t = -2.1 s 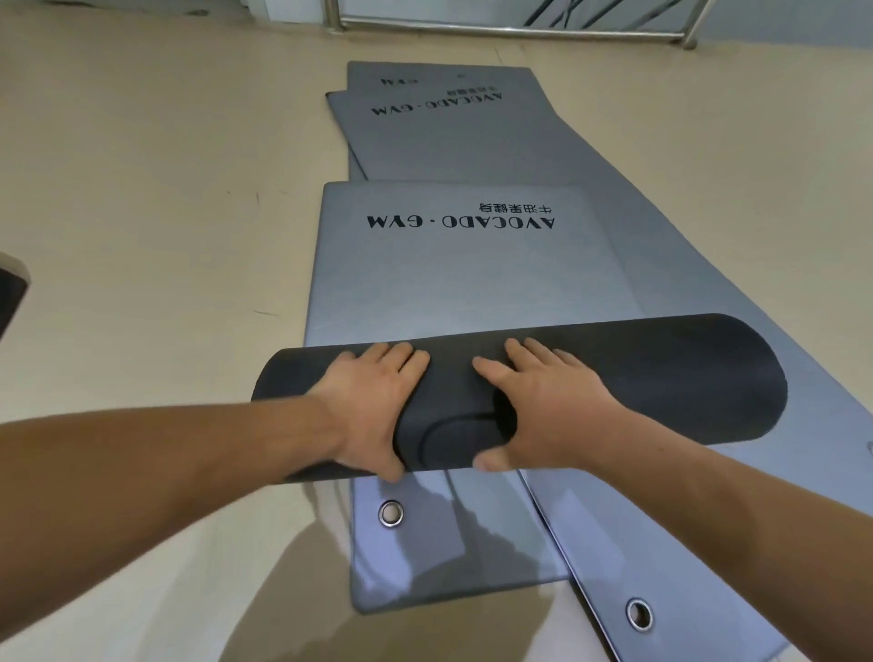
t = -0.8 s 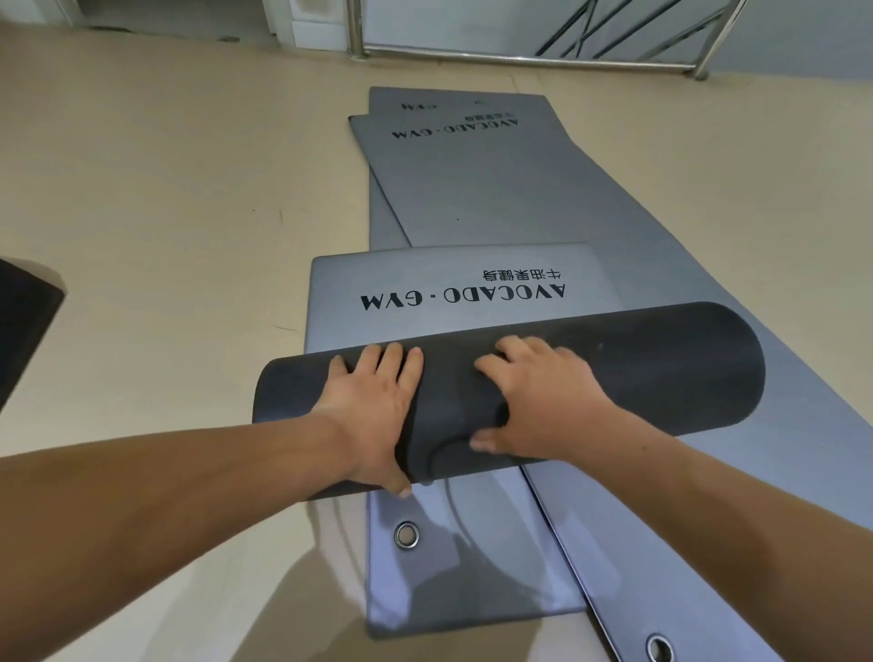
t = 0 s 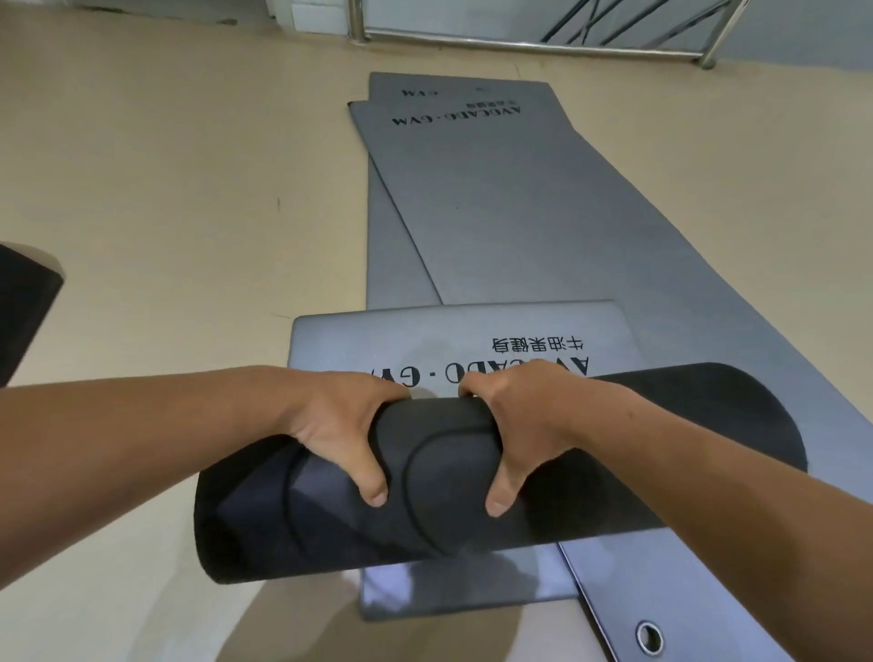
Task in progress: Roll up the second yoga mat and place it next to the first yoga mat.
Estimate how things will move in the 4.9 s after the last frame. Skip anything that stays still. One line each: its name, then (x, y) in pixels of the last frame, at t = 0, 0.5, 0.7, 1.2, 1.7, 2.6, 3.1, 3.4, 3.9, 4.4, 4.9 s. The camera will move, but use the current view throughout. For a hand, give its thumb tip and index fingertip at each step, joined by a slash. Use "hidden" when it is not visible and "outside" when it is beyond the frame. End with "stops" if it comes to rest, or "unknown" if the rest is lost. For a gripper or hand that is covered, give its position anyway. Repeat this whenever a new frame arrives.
grey and black yoga mat: (491, 471) (488, 415) (488, 392) (485, 405) (464, 371) (473, 365) (461, 361) (350, 351) outside outside outside
left hand: (380, 503)/(413, 428) (390, 524)/(382, 360) (381, 466)/(377, 361) (388, 465)/(379, 394) (380, 469)/(375, 328) (431, 433)/(399, 346) (398, 414)/(390, 348) (300, 444)/(284, 363) outside outside outside
right hand: (491, 509)/(466, 405) (454, 386)/(457, 329) (433, 402)/(440, 340) (477, 467)/(452, 351) (440, 404)/(424, 296) (457, 408)/(478, 411) (440, 376)/(529, 370) (324, 389)/(423, 332) outside/(98, 345) outside/(77, 352) outside/(33, 377)

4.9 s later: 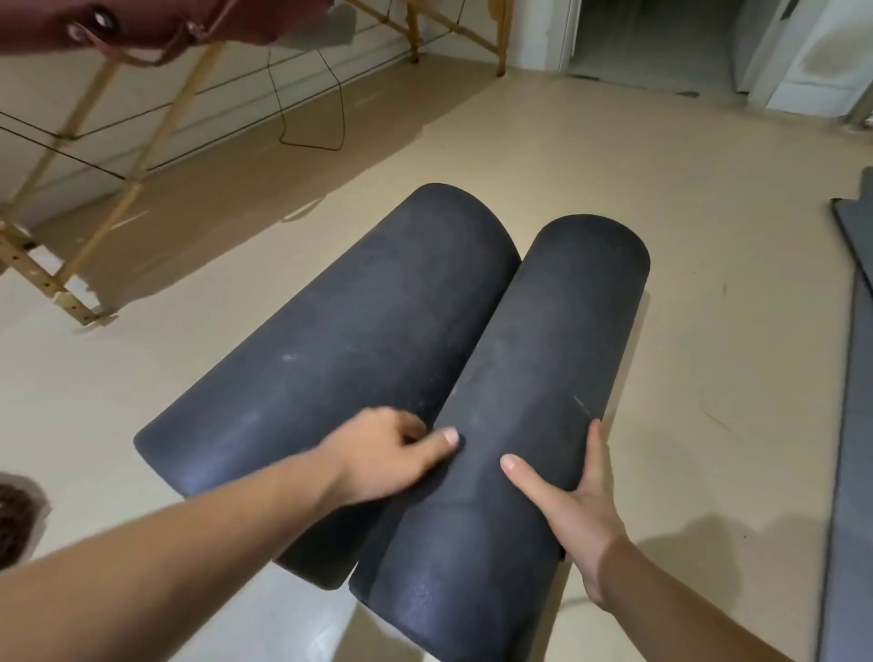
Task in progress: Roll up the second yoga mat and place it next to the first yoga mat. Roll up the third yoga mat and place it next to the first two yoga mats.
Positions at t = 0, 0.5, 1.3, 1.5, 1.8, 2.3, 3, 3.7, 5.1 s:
grey and black yoga mat: (525, 410) (504, 408) (483, 391) (487, 387) (489, 389) (488, 390) (499, 396) (489, 394) (695, 383)
left hand: (462, 436)/(435, 431) (349, 381)/(285, 339) (347, 364)/(314, 322) (474, 448)/(431, 397) (485, 492)/(430, 391) (478, 485)/(438, 403) (469, 485)/(461, 422) (489, 481)/(430, 375) outside
right hand: (504, 459)/(590, 408) (465, 438)/(563, 397) (452, 419)/(542, 372) (451, 419)/(545, 379) (470, 412)/(542, 376) (477, 410)/(543, 377) (485, 414)/(554, 389) (469, 422)/(542, 383) outside

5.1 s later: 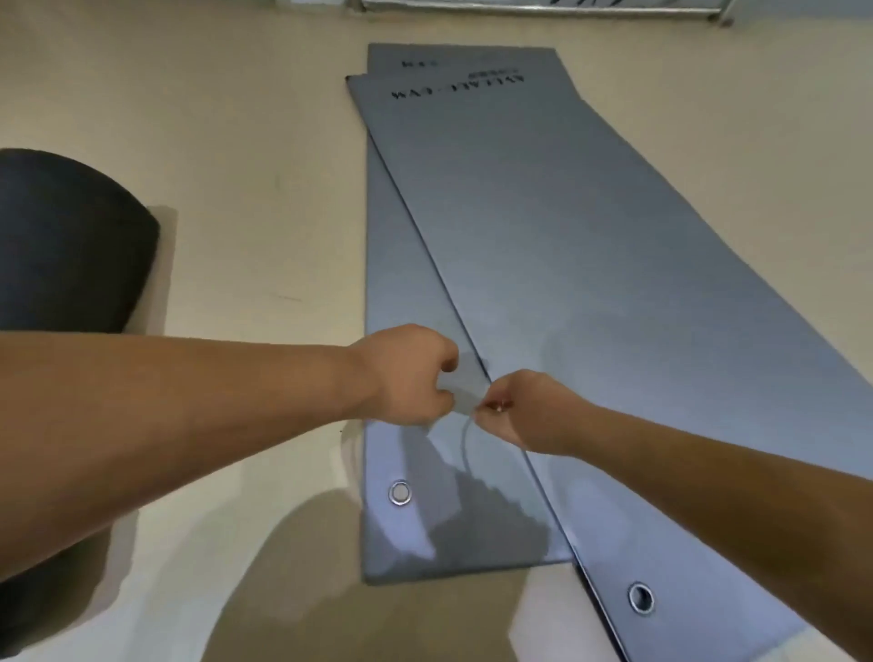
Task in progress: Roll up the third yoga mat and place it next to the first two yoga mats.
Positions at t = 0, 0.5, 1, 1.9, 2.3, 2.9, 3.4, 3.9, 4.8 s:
grey and black yoga mat: (600, 280) (600, 280) (596, 306) (544, 278) (532, 265) (517, 290) (517, 307) (524, 335) (529, 403)
left hand: (450, 391)/(450, 361) (678, 594)/(652, 559) outside/(665, 604) (437, 447)/(418, 441) (451, 418)/(448, 426) (419, 409)/(435, 396) (425, 372)/(443, 348) (466, 526)/(485, 399) (443, 502)/(482, 427)
right hand: (477, 412)/(486, 424) (634, 469)/(635, 482) (652, 489)/(646, 466) (553, 477)/(564, 462) (593, 423)/(652, 439) (522, 394)/(564, 395) (538, 496)/(534, 366) (538, 472)/(534, 376) (609, 507)/(558, 410)

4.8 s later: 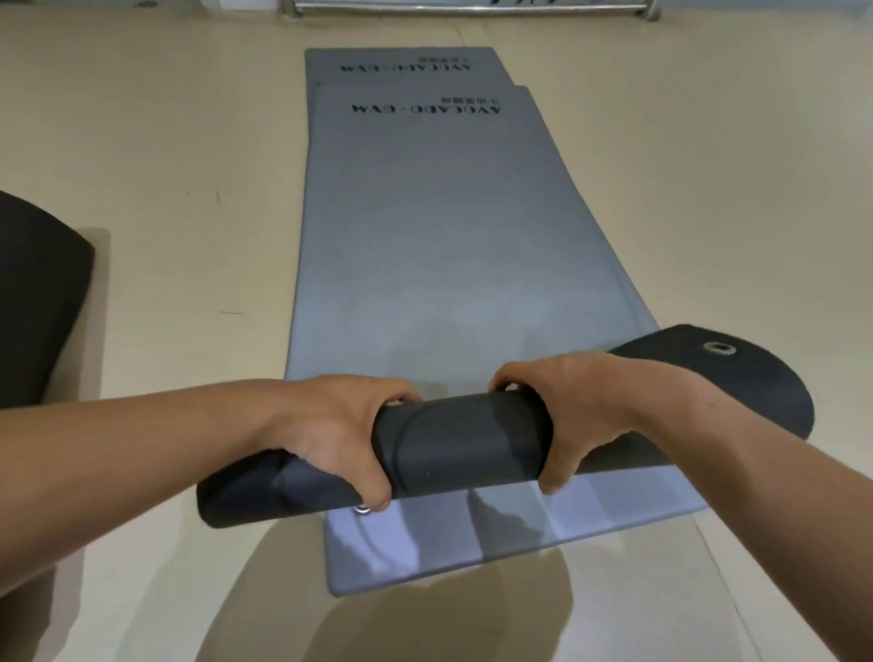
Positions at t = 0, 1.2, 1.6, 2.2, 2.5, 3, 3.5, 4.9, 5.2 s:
grey and black yoga mat: (484, 396) (468, 365) (466, 359) (473, 404) (469, 397) (473, 379) (474, 363) (470, 327) (473, 320)
left hand: (379, 505)/(420, 426) (394, 443)/(408, 321) (373, 433)/(401, 311) (358, 458)/(413, 366) (380, 453)/(420, 364) (381, 454)/(412, 340) (380, 424)/(406, 331) (390, 390)/(399, 282) (377, 394)/(390, 287)
right hand: (544, 491)/(495, 400) (482, 445)/(469, 308) (481, 415)/(461, 314) (461, 462)/(433, 351) (461, 455)/(433, 332) (456, 460)/(436, 349) (467, 417)/(438, 324) (445, 392)/(432, 286) (443, 392)/(427, 275)

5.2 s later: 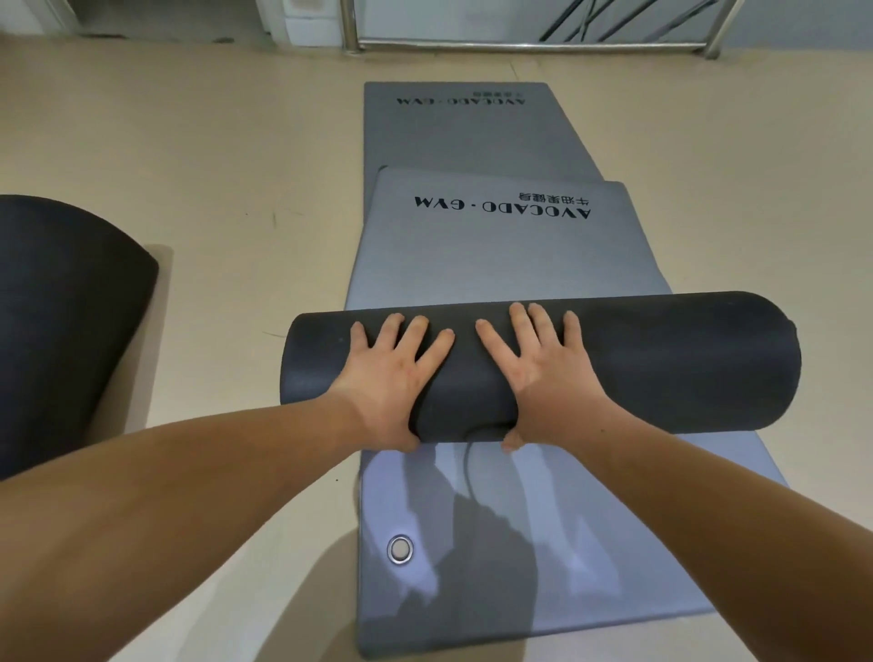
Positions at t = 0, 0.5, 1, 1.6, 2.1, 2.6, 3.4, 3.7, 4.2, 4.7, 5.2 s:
grey and black yoga mat: (532, 366) (544, 460) (553, 473) (537, 468) (572, 460) (577, 441) (571, 437) (564, 401) (554, 369) (543, 355) (547, 414)
left hand: (425, 437)/(445, 325) (417, 519)/(458, 419) (424, 472)/(426, 355) (372, 495)/(390, 395) (428, 538)/(473, 405) (413, 502)/(475, 380) (451, 515)/(484, 352) (446, 439)/(471, 316) (416, 457)/(440, 314) (420, 427)/(441, 305) (508, 487)/(479, 418)
right hand: (495, 441)/(485, 315) (532, 530)/(492, 405) (530, 539)/(492, 379) (448, 540)/(440, 372) (466, 490)/(476, 352) (536, 511)/(527, 376) (553, 439)/(515, 331) (509, 474)/(519, 346) (505, 404)/(493, 300) (507, 426)/(492, 304) (540, 399)/(558, 344)

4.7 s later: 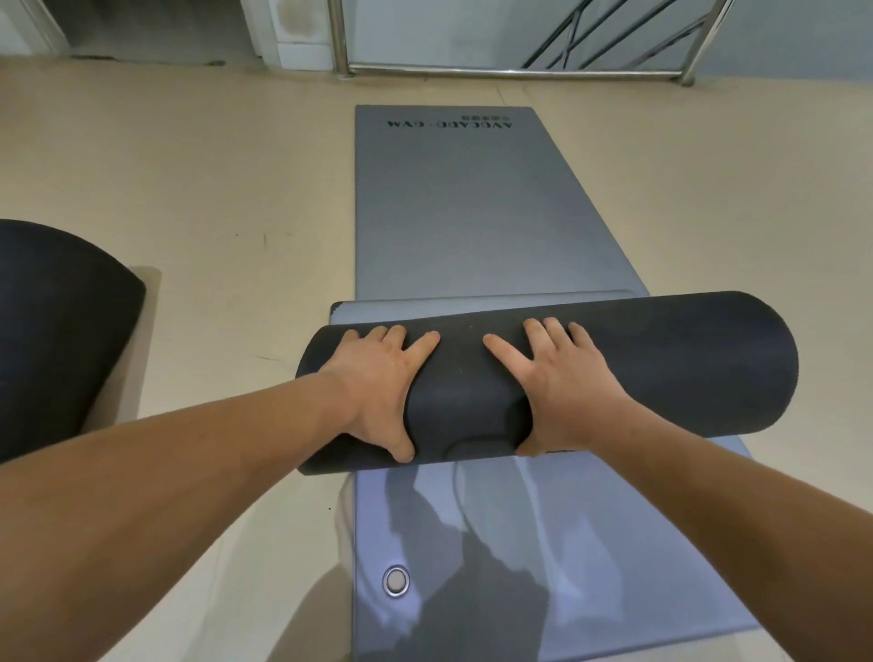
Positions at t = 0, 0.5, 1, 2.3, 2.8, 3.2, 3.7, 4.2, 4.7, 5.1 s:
grey and black yoga mat: (539, 379) (546, 441) (536, 462) (258, 444) (153, 424) (146, 427) (53, 453) (86, 446) (106, 442) (80, 450)
left hand: (416, 454)/(436, 329) (509, 519)/(477, 445) (492, 537)/(468, 460) (278, 557)/(225, 456) (168, 532)/(159, 416) (169, 557)/(126, 455) (45, 579)/(16, 514) (96, 568)/(23, 509) (131, 574)/(22, 503) (93, 576)/outside
right hand: (504, 451)/(487, 328) (540, 427)/(555, 369) (567, 440)/(588, 387) (251, 484)/(329, 358) (157, 452)/(191, 370) (132, 442)/(260, 379) (55, 474)/(161, 426) (97, 476)/(192, 432) (97, 482)/(202, 374) (75, 474)/(182, 363)

